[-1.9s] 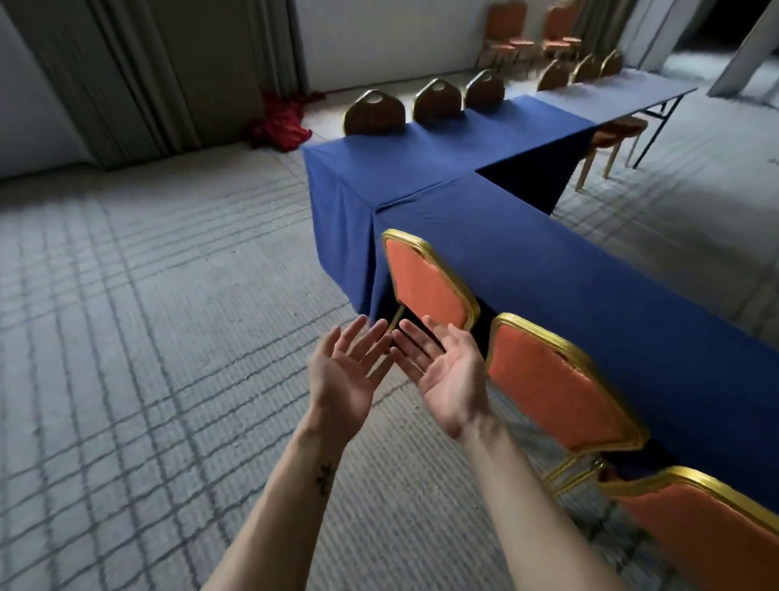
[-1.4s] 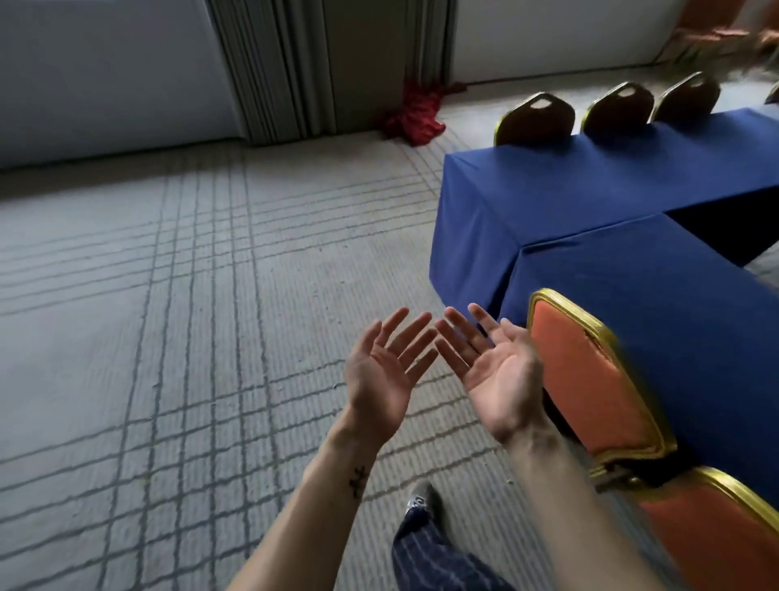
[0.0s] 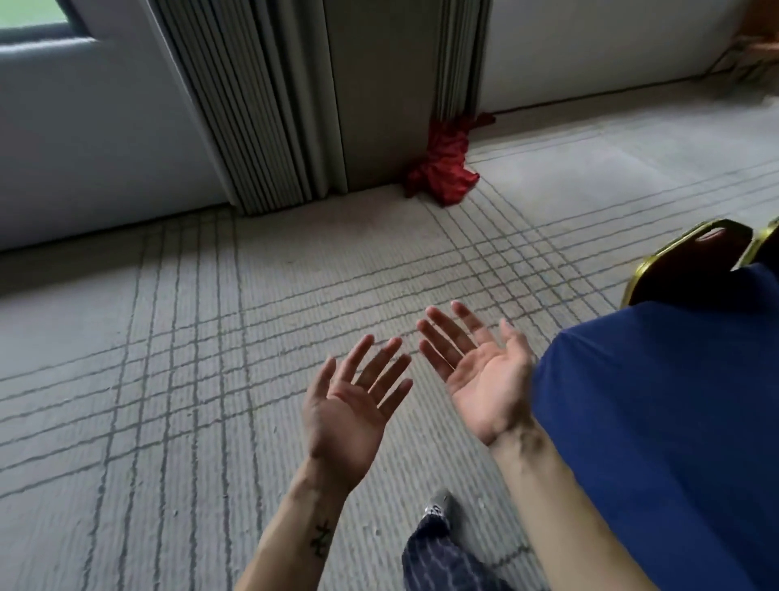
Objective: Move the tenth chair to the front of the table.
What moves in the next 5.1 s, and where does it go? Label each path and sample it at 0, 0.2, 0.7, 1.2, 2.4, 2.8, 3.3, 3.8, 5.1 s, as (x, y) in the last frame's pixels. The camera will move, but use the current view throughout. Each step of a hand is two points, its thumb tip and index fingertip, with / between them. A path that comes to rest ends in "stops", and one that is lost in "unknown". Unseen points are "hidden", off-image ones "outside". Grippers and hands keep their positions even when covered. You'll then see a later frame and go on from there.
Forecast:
left hand: (345, 352)/(382, 337) (365, 246)/(395, 241) (398, 142)/(419, 144) (460, 80)/(477, 86) (602, 13)/(622, 21) (647, 13)/(662, 24) (674, 1)/(686, 9) outside outside
right hand: (498, 320)/(452, 311) (492, 228)/(453, 226) (486, 143)/(463, 147) (528, 96)/(513, 98) (658, 28)/(645, 30) (699, 29)/(687, 31) (730, 15)/(719, 18) outside outside

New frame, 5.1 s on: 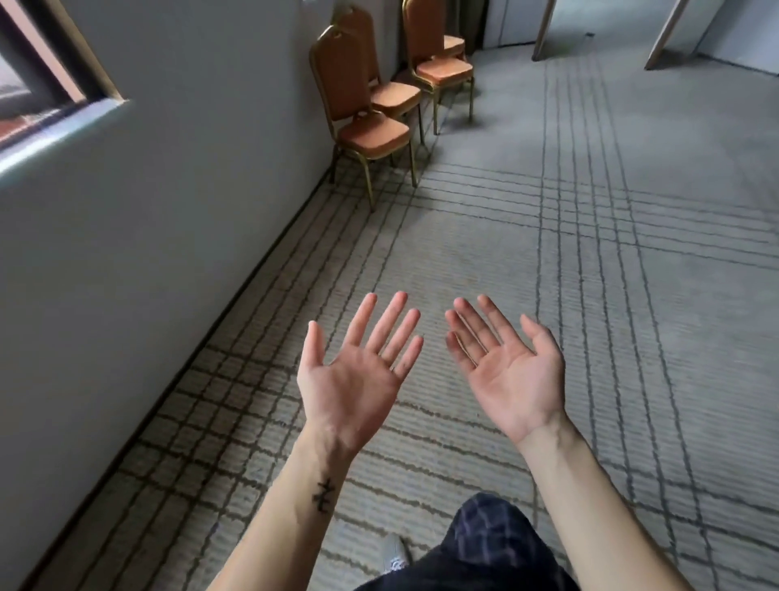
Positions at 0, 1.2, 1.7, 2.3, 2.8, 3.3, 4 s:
left hand: (324, 321)/(377, 308) (331, 75)/(353, 82) (318, 36)/(336, 44) (302, 21)/(316, 28) (295, 4)/(310, 9) outside/(312, 6) (317, 10)/(325, 15)
right hand: (515, 317)/(476, 306) (403, 74)/(388, 78) (375, 38)/(362, 43) (352, 21)/(343, 27) (336, 4)/(328, 8) (335, 1)/(328, 6) (336, 16)/(332, 19)

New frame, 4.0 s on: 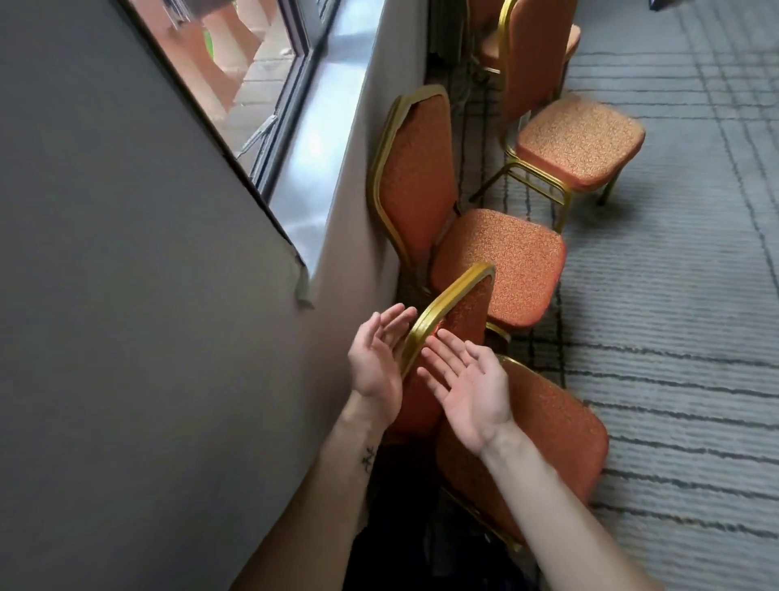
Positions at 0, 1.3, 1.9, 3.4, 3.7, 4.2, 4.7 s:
orange banquet chair with gold frame: (463, 384) (512, 434) (581, 470) (643, 526) (647, 540) (632, 537) (626, 531)
left hand: (376, 320)/(404, 314) (570, 353)/(599, 390) outside outside outside outside outside
right hand: (466, 346)/(438, 336) (656, 424)/(622, 409) outside outside outside outside outside

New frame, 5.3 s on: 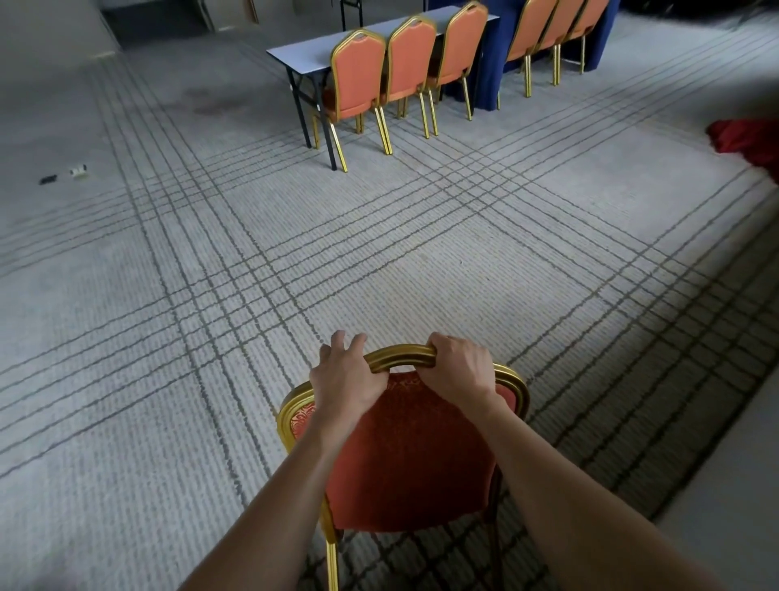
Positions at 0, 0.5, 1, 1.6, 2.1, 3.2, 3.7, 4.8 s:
orange banquet chair with gold frame: (407, 448) (402, 423) (396, 347) (331, 271) (255, 199) (199, 106) (170, 74) (175, 32)
left hand: (382, 370)/(362, 336) (376, 347)/(362, 360) (371, 294)/(356, 303) (304, 241)/(287, 247) (235, 174)/(219, 180) (181, 95)/(168, 95) (156, 61)/(145, 65) (166, 27)/(157, 25)
right hand: (416, 351)/(434, 357) (415, 341)/(433, 349) (402, 287)/(415, 290) (327, 227)/(343, 221) (258, 161)/(271, 156) (197, 82)/(207, 86) (179, 59)/(184, 55) (181, 22)/(186, 23)

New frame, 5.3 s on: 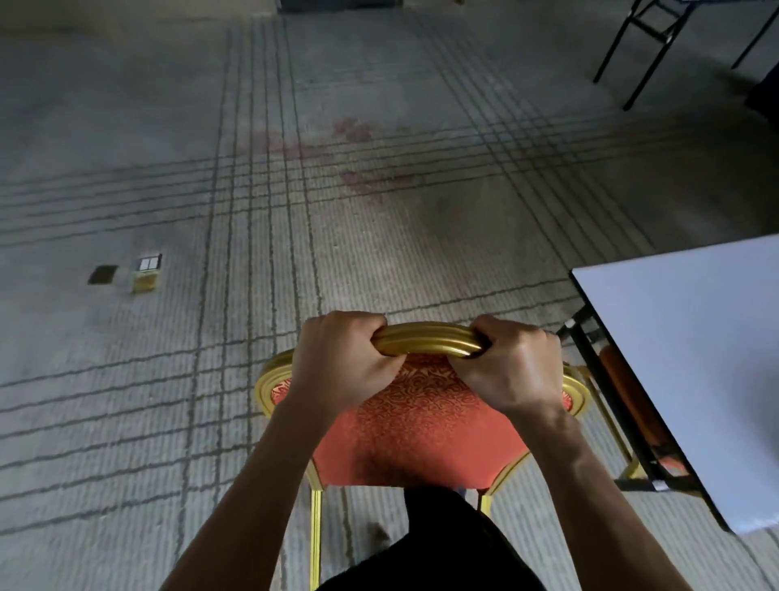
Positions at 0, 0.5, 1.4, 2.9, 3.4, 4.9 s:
orange banquet chair with gold frame: (416, 418) (451, 197) (462, 33) outside outside outside
left hand: (397, 345)/(366, 354) (435, 157)/(415, 150) (461, 11)/(447, 7) outside outside outside
right hand: (460, 348)/(476, 353) (478, 155)/(492, 158) (487, 11)/(494, 20) outside outside outside

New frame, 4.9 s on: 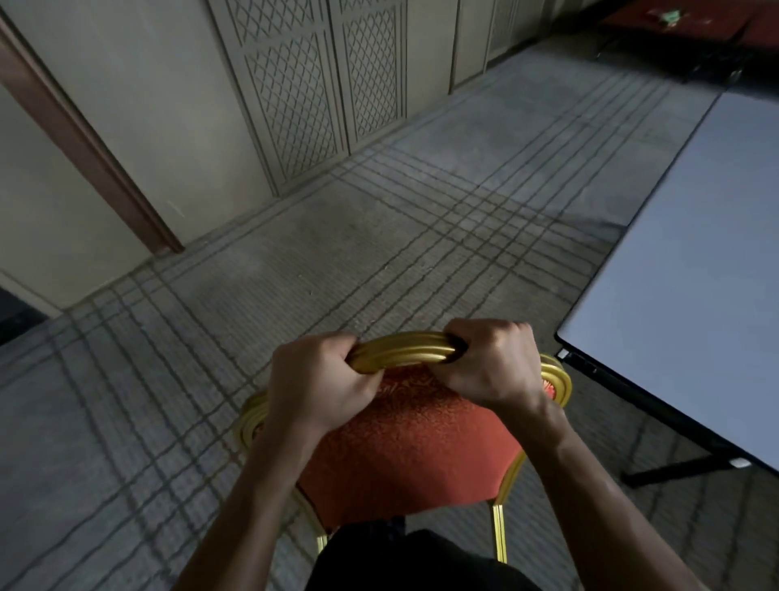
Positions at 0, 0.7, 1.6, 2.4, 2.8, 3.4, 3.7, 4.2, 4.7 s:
orange banquet chair with gold frame: (407, 439) (409, 207) (496, 83) (593, 33) (622, 28) (679, 19) (707, 38) (726, 51) (733, 53)
left hand: (378, 365)/(341, 373) (403, 173)/(385, 168) (496, 66)/(485, 65) (605, 14)/(592, 15) (634, 14)/(624, 14) (703, 5)/(696, 8) (735, 26)/(731, 29) (749, 47)/(750, 42) (764, 46)/(760, 47)
right hand: (435, 348)/(461, 355) (438, 166)/(455, 177) (519, 60)/(531, 66) (622, 17)/(630, 28) (652, 14)/(658, 22) (704, 20)/(711, 17) (735, 36)/(738, 41) (747, 52)/(749, 55) (761, 56)/(762, 57)

